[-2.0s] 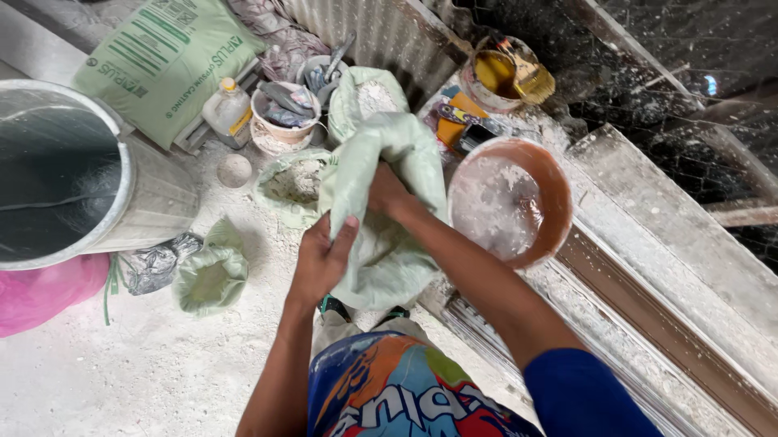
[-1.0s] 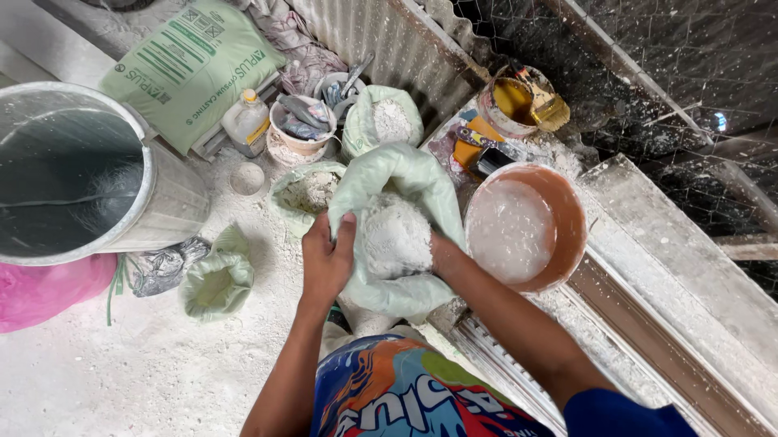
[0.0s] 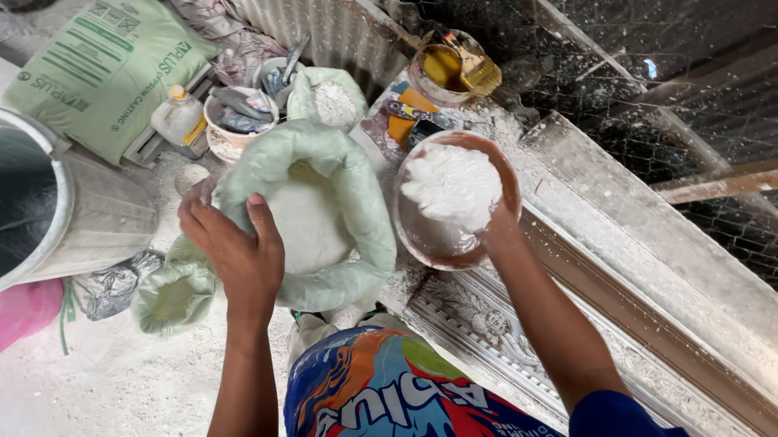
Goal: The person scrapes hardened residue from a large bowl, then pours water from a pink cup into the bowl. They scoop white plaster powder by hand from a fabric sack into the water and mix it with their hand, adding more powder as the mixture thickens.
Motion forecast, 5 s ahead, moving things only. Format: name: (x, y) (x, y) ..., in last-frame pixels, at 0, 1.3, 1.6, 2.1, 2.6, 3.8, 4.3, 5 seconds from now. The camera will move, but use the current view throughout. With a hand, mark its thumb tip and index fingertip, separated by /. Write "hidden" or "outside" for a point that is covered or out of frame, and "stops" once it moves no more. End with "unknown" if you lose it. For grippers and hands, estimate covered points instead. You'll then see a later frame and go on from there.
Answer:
large green plaster sack: (306, 215) (304, 213) (304, 213) (304, 213) (318, 219) (304, 220) (330, 219) (332, 221)
orange mixing bowl: (456, 200) (452, 191) stops
left hand: (257, 195)/(210, 179) (417, 224)/(412, 223) (402, 203)/(386, 190) (406, 245)/(380, 211) (264, 213)/(251, 203) (266, 198)/(199, 167) (321, 183)/(276, 152) (291, 209)/(289, 211)
right hand: (447, 173)/(436, 152) (489, 153)/(493, 153) (489, 157)/(502, 163) (451, 165)/(456, 145) (280, 208)/(290, 192) (334, 204)/(313, 202) (461, 163)/(447, 164) (329, 235)/(331, 220)

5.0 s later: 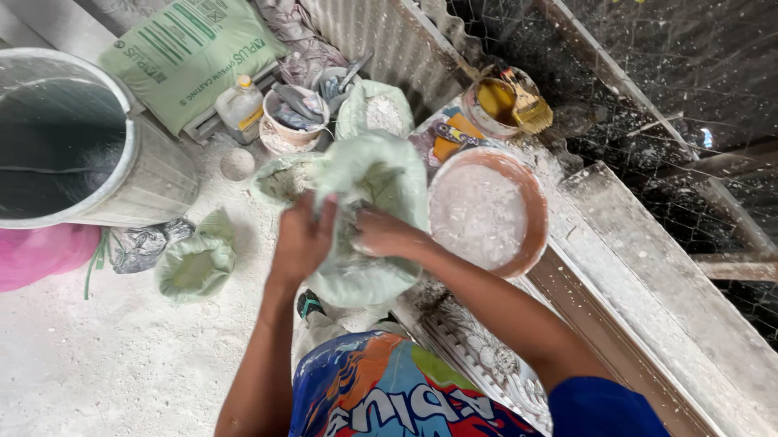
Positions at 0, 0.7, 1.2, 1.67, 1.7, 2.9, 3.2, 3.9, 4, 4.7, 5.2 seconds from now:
large green plaster sack: (367, 218) (356, 209) (352, 208) (358, 212) (358, 212) (357, 212) (365, 216) (356, 212) (357, 213) (361, 214) (368, 216)
left hand: (333, 198)/(329, 200) (309, 193)/(323, 200) (305, 178)/(310, 179) (312, 184)/(313, 187) (312, 183)/(311, 186) (335, 198)/(290, 163) (334, 207)/(322, 179) (312, 182)/(305, 157) (312, 183)/(304, 157) (315, 182)/(303, 138) (324, 188)/(303, 152)
right hand: (357, 234)/(362, 221) (324, 216)/(331, 205) (347, 261)/(345, 248) (346, 237)/(343, 216) (344, 235)/(342, 214) (458, 201)/(454, 194) (334, 205)/(329, 191) (341, 254)/(343, 256) (345, 248)/(343, 249) (432, 219)/(425, 202) (504, 194)/(499, 192)

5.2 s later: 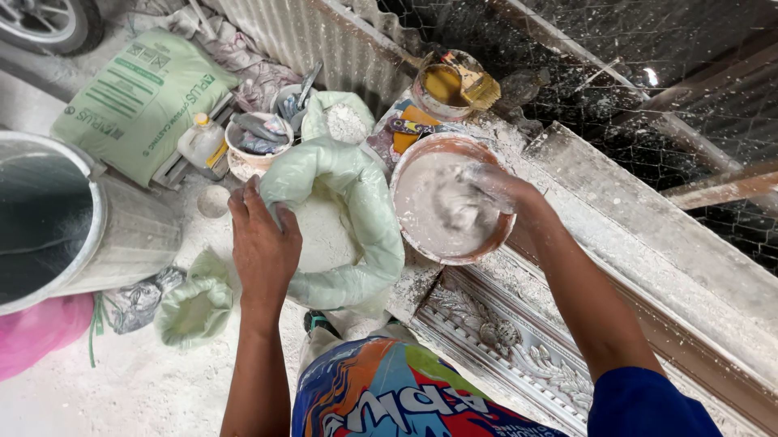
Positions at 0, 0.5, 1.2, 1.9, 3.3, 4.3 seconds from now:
left hand: (281, 207)/(252, 177) (293, 225)/(290, 216) (285, 218)/(282, 204) (274, 201)/(271, 193) (293, 183)/(266, 176) (286, 174)/(288, 168)
right hand: (466, 174)/(462, 173) (322, 236)/(332, 233) (310, 211)/(310, 208) (336, 272)/(329, 275) (410, 196)/(408, 181) (318, 272)/(312, 261)

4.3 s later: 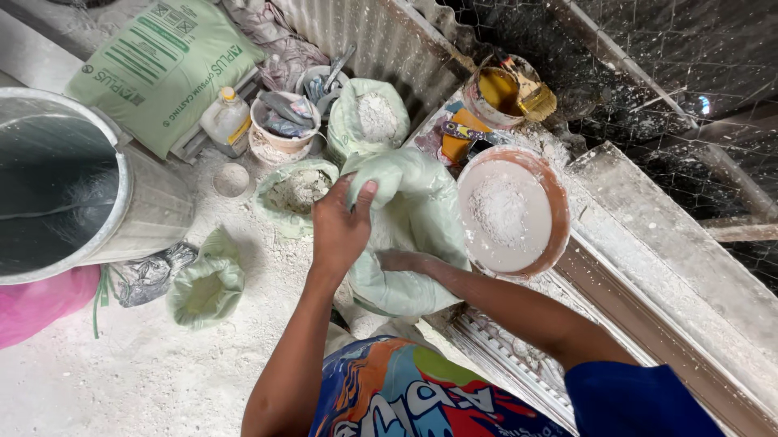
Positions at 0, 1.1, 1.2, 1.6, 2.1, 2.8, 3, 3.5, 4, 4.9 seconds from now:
left hand: (373, 182)/(369, 175) (365, 181)/(351, 176) (364, 183)/(349, 178) (363, 230)/(326, 217) (360, 235)/(342, 221) (350, 224)/(332, 211) (346, 219)/(330, 208) (350, 209)/(335, 165) (363, 209)/(349, 162) (360, 212)/(344, 173)
right hand: (361, 272)/(352, 259) (531, 183)/(524, 179) (527, 187)/(523, 174) (455, 228)/(444, 217) (363, 270)/(371, 272) (352, 265)/(350, 261) (370, 277)/(367, 275) (408, 250)/(405, 237) (528, 176)/(515, 179) (498, 220)/(498, 209)

